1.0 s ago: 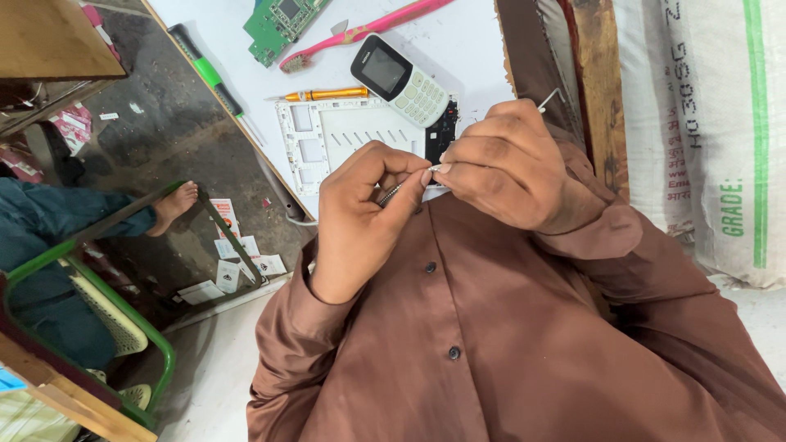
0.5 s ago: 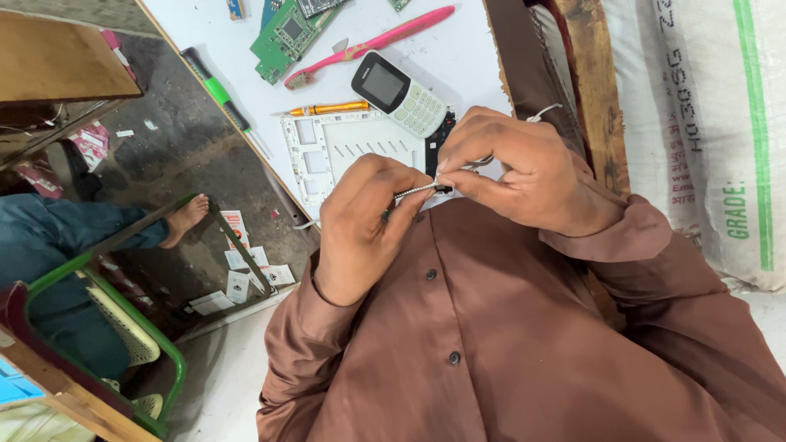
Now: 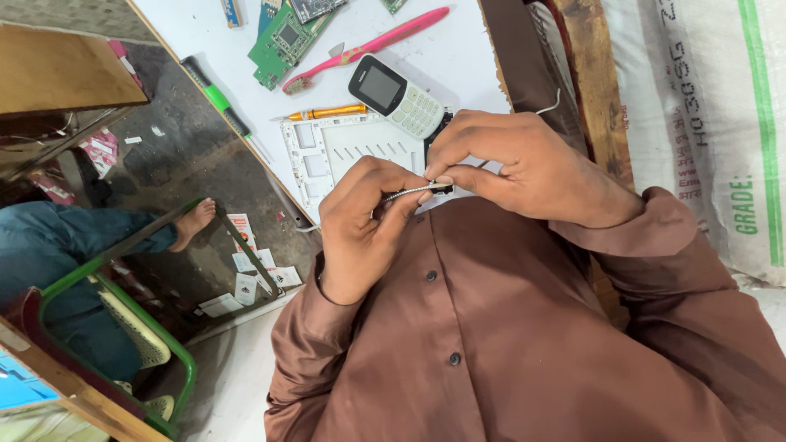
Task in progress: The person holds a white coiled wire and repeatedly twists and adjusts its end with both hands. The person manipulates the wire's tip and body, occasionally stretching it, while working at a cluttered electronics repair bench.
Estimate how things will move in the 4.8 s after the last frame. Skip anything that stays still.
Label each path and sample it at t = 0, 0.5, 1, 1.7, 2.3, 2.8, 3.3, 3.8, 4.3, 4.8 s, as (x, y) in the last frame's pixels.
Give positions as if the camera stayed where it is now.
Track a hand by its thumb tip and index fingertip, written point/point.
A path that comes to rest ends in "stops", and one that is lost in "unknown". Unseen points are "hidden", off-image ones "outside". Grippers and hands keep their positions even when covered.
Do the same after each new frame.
white coiled wire: (435, 185) (434, 172) (453, 174) (433, 181) (451, 185) (441, 181) (438, 189) (434, 189) (446, 185) (435, 178)
left hand: (424, 193)/(417, 182) (416, 180)/(411, 169) (410, 175)/(428, 174) (426, 190)/(420, 180) (423, 187)/(428, 177) (422, 182)/(432, 182) (427, 191)/(426, 185) (426, 199)/(422, 194) (423, 190)/(422, 184) (426, 187)/(425, 179)
right hand: (446, 182)/(433, 169) (454, 170)/(438, 159) (433, 179)/(434, 170) (437, 181)/(442, 165) (451, 167)/(438, 165) (445, 189)/(445, 180) (435, 188)/(450, 185) (445, 189)/(442, 188) (452, 197)/(440, 181) (449, 192)/(449, 181)

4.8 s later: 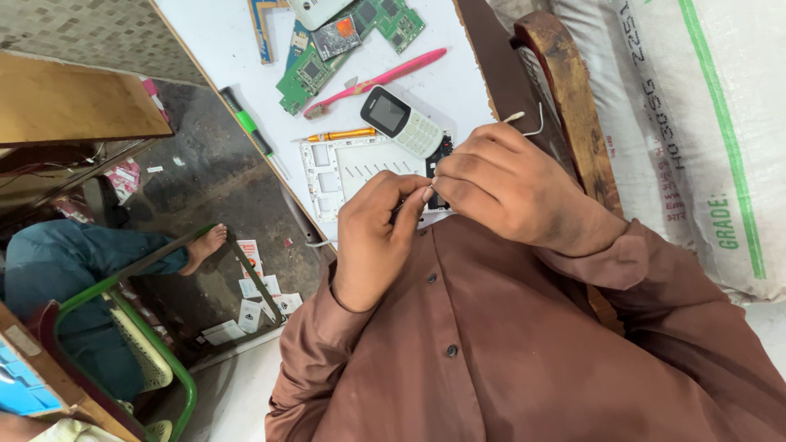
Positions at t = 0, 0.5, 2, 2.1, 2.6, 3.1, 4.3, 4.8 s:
white coiled wire: (434, 182) (438, 189) (433, 185) (431, 183) (437, 184) (445, 193) (492, 204) (454, 189)
left hand: (426, 191)/(425, 184) (419, 201)/(427, 187) (422, 186)/(421, 185) (421, 186)/(421, 183) (430, 196)/(427, 182) (422, 207)/(439, 187) (404, 229)/(414, 225) (428, 201)/(425, 195)
right hand: (446, 193)/(445, 181) (446, 185)/(441, 175) (435, 191)/(444, 186) (439, 191)/(441, 187) (451, 188)/(446, 172) (453, 193)/(447, 186) (579, 114)/(575, 104) (472, 220)/(479, 186)

